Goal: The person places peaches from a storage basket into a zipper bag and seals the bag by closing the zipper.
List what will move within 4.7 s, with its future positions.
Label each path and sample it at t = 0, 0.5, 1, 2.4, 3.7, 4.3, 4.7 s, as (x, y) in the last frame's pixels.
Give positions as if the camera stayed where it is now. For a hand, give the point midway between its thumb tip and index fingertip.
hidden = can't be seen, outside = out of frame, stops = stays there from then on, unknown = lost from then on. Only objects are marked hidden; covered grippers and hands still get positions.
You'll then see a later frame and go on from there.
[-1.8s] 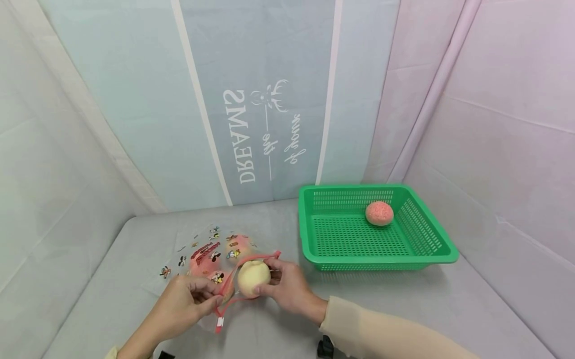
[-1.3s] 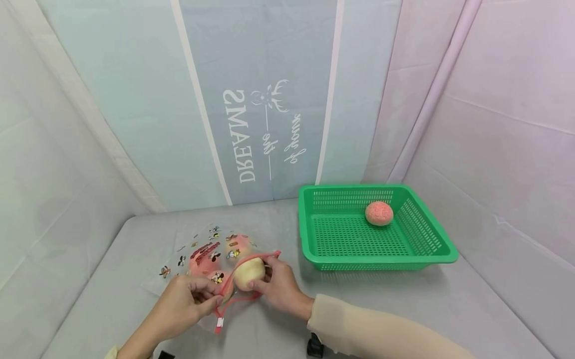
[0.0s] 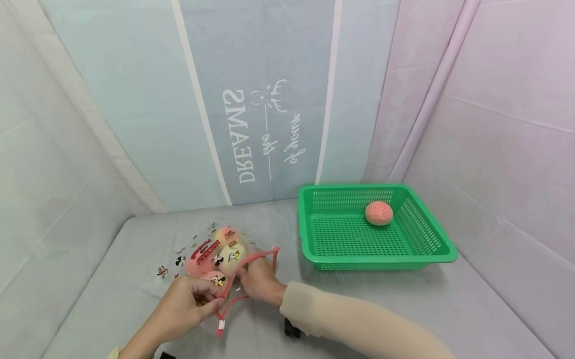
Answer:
right hand: (238, 263) (231, 253) (233, 254) (263, 273) (326, 196) (355, 181) (367, 183)

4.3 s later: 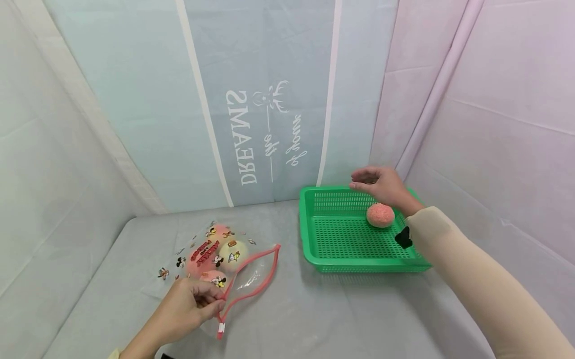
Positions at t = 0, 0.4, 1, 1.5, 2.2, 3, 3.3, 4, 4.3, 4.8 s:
pink peach: (380, 215) (380, 215) (380, 215) (380, 215) (380, 214) (374, 212) (366, 212) (349, 198) (336, 200) (326, 221)
right hand: (356, 182) (368, 185) (379, 198) (385, 205) (387, 212) (382, 209) (373, 207) (357, 197) (346, 201) (333, 216)

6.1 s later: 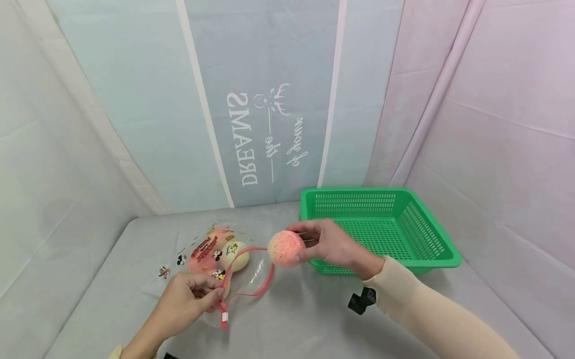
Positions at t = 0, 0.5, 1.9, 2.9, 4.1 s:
pink peach: (286, 248) (272, 262) (248, 269) (242, 260) (240, 264)
right hand: (293, 248) (279, 261) (254, 270) (248, 264) (263, 264)

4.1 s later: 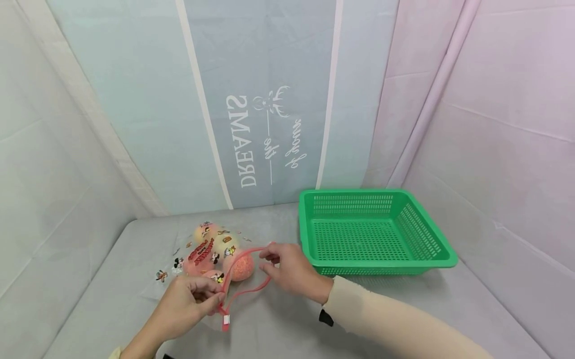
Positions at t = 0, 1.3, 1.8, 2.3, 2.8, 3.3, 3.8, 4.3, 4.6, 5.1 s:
clear cartoon-print zipper bag with red zip: (215, 266) (214, 266) (214, 268) (214, 269) (214, 272) (218, 271) (222, 272) (226, 274) stops
pale yellow peach: (226, 246) (226, 246) (226, 246) (226, 246) (230, 249) (235, 250) (241, 254) (249, 261) (252, 266) (254, 267)
pink peach: (240, 266) (240, 266) (240, 266) (240, 266) (241, 268) (241, 274) (240, 282) (240, 292) stops
left hand: (225, 303) (226, 305) (232, 319) (225, 345) (217, 347) (194, 347) (177, 334) (169, 338) (162, 342) (165, 350)
right hand: (263, 266) (280, 245) (280, 244) (284, 245) (288, 247) (293, 259) (295, 279) (296, 306) (295, 320) (299, 322)

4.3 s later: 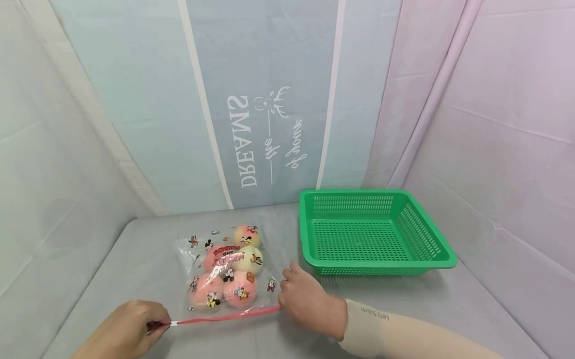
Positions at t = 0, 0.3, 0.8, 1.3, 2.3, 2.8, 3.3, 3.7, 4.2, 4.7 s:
left hand: (170, 336) (163, 339) (165, 347) stops
right hand: (295, 306) (294, 320) (299, 321) (286, 321) (202, 334) (192, 338) (181, 344) (176, 341) (176, 340) (183, 342)

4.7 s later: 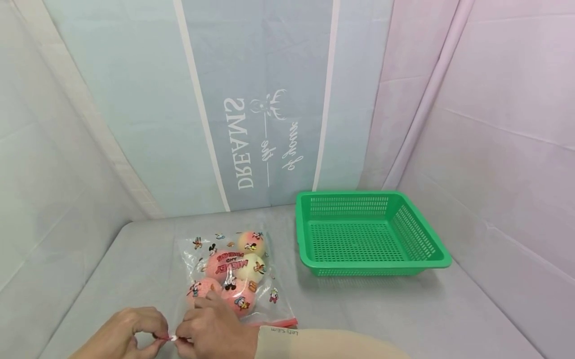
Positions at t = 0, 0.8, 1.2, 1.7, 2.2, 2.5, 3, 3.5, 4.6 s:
right hand: (182, 345) (202, 342) (217, 339) (227, 336) (237, 334) (244, 334) (252, 331) (264, 332) (284, 326)

